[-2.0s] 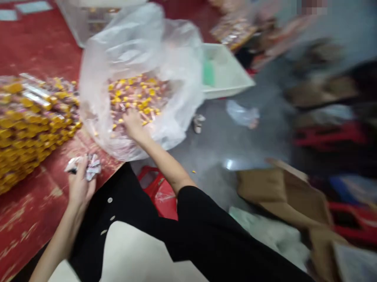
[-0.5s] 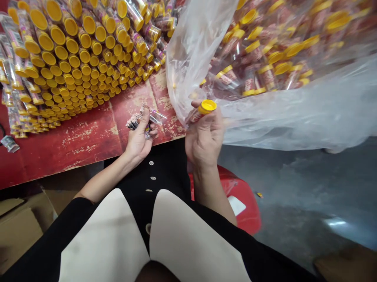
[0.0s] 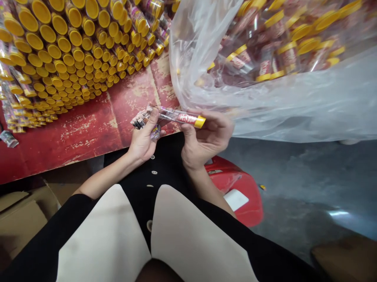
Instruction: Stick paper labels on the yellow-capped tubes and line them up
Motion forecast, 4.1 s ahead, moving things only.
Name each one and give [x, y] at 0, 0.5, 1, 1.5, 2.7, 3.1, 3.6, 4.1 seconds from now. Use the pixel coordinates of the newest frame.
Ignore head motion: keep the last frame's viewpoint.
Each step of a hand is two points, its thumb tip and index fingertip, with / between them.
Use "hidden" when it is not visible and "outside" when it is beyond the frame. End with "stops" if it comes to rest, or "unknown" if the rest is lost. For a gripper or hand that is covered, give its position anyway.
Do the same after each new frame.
stack of printed labels: [143, 121] [143, 121] [128, 99] [134, 101] [131, 113] [135, 115] [137, 117] [140, 118]
yellow-capped clear tube: [184, 118] [163, 114] outside hidden hidden hidden hidden hidden
yellow-capped clear tube: hidden hidden hidden hidden [198, 102] [181, 113] [160, 118] [159, 106]
left hand: [158, 108]/[158, 111] [167, 114]/[159, 114] [134, 80]/[135, 79] [143, 86]/[141, 94] [135, 91]/[139, 99] [145, 96]/[146, 104] [154, 103]/[154, 107] [165, 109]/[152, 96]
right hand: [185, 127]/[204, 114] [176, 121]/[172, 115] [157, 4]/outside [219, 64]/[241, 59] [200, 104]/[186, 93] [176, 118]/[193, 101] [167, 138]/[173, 124] [169, 116]/[169, 103]

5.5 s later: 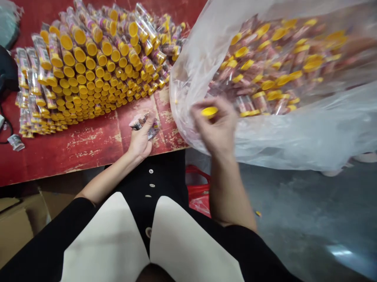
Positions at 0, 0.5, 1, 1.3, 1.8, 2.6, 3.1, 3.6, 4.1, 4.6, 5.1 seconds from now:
stack of printed labels: [143, 125] [145, 130] [148, 134] [149, 135] [146, 133] [150, 132] [139, 122] [143, 131] [128, 150] [114, 155] [116, 151]
yellow-capped clear tube: [209, 114] [178, 133] [193, 132] [186, 137] [170, 138] [166, 126] [162, 25] hidden hidden hidden hidden
yellow-capped clear tube: hidden hidden hidden hidden hidden hidden hidden hidden [161, 142] [140, 149] [141, 143]
left hand: [154, 113]/[148, 120] [157, 119]/[153, 123] [163, 122]/[157, 129] [164, 125]/[161, 129] [163, 127]/[160, 125] [174, 136]/[166, 129] [146, 112]/[145, 112] [157, 118]/[150, 124] [136, 138]/[135, 141] [122, 147]/[123, 147] [120, 138]/[121, 143]
right hand: [191, 111]/[195, 108] [166, 125]/[165, 129] [215, 134]/[195, 130] [203, 145]/[192, 135] [175, 152]/[177, 134] [172, 136]/[170, 134] [162, 19]/[162, 20] [218, 68]/[232, 64] [143, 146]/[147, 142] [128, 151]/[131, 149] [140, 144]/[141, 131]

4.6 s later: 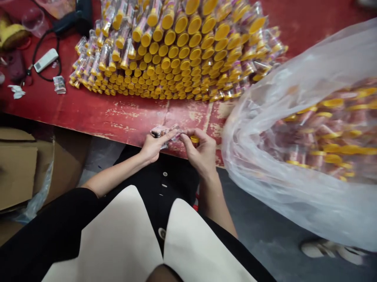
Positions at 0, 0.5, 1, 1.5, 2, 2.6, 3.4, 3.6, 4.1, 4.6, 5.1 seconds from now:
stack of printed labels: [161, 134] [160, 131] [168, 134] [169, 136] [170, 136] [172, 137] [172, 134] [169, 133] [91, 105] [79, 103] [156, 128]
yellow-capped clear tube: [193, 139] [202, 134] [203, 142] [212, 136] [213, 140] [215, 142] [191, 133] [187, 131] [100, 107] [86, 100] [93, 88]
left hand: [179, 129]/[173, 130] [173, 120]/[168, 126] [181, 128]/[178, 129] [180, 123]/[177, 129] [185, 126]/[180, 132] [185, 127]/[181, 132] [190, 134]/[183, 134] [187, 132]/[179, 132] [107, 108]/[98, 110] [91, 99]/[87, 102] [165, 124]/[164, 124]
right hand: [179, 135]/[180, 136] [201, 134]/[206, 122] [194, 136]/[191, 136] [213, 139]/[220, 126] [212, 144]/[223, 137] [218, 147]/[223, 141] [193, 143]/[194, 136] [189, 140]/[189, 135] [170, 138]/[170, 131] [191, 141]/[192, 135] [290, 134]/[289, 126]

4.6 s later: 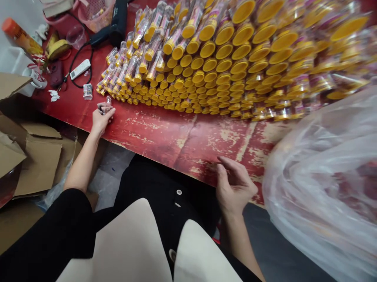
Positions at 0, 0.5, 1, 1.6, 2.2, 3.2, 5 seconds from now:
stack of printed labels: [103, 108] [177, 144] [228, 155] [203, 154] [198, 151] [203, 156] [192, 144]
yellow-capped clear tube: [109, 107] [112, 97] stops
yellow-capped clear tube: hidden hidden outside [245, 163] [272, 176] [225, 161] [146, 109]
left hand: [115, 105]/[110, 108] [188, 141]/[188, 141] [244, 150]/[242, 154] [223, 147]/[212, 148] [215, 143]/[210, 143] [227, 154]/[221, 152] [206, 138]/[203, 137]
right hand: [220, 167]/[222, 159] outside outside [228, 158]/[232, 160] [270, 174]/[260, 164] [236, 180]/[238, 164] [212, 156]/[221, 153]

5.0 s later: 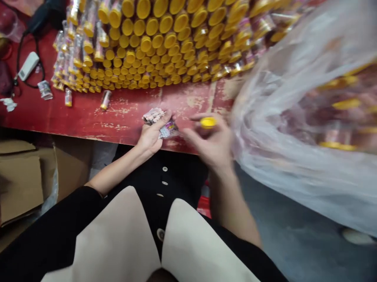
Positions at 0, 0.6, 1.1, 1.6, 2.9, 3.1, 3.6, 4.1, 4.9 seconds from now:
stack of printed labels: [158, 121] [164, 124] [169, 126] [168, 124] [144, 128] [123, 128] [156, 122] [169, 118] [171, 126]
yellow-capped clear tube: [206, 126] [204, 125] [213, 126] [235, 126] [157, 111] [135, 98] [137, 95] stops
yellow-capped clear tube: hidden hidden hidden hidden hidden hidden hidden outside [222, 132]
left hand: [169, 112]/[166, 112] [180, 113]/[175, 112] [182, 112]/[179, 117] [180, 111]/[180, 113] [156, 116]/[153, 119] [126, 110]/[127, 120] [177, 115]/[165, 120] [192, 106]/[177, 115] [192, 112]/[182, 120]
right hand: [176, 128]/[184, 122] [184, 118]/[188, 122] [193, 117]/[194, 119] [230, 125]/[220, 109] [164, 117]/[163, 114] [144, 106]/[141, 102] [180, 119]/[178, 120] [342, 96]/[364, 77] [206, 142]/[228, 133]

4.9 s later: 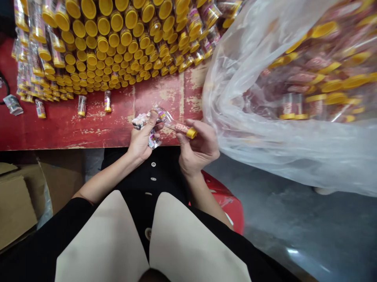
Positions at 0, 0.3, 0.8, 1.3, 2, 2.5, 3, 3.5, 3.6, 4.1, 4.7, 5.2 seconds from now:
stack of printed labels: [145, 126] [146, 127] [152, 131] [141, 132] [112, 130] [137, 121] [132, 120] [132, 120] [130, 118] [136, 120] [143, 125] [142, 123]
yellow-capped clear tube: [180, 129] [171, 129] [170, 125] [152, 122] [120, 98] stops
yellow-capped clear tube: hidden hidden hidden hidden hidden hidden [172, 126] [169, 131] [175, 130] [174, 140] [167, 132] [165, 132]
left hand: [159, 110]/[155, 119] [163, 111]/[157, 120] [171, 122]/[163, 126] [159, 125]/[151, 129] [121, 117]/[120, 122] [149, 111]/[146, 109] [151, 112]/[143, 113] [150, 112]/[144, 112] [147, 110]/[142, 112] [154, 114]/[145, 112] [168, 126]/[158, 120] [164, 123]/[157, 123]
right hand: [178, 136]/[194, 125] [176, 144]/[183, 131] [172, 142]/[181, 127] [161, 130]/[161, 126] [166, 93]/[163, 85] unknown

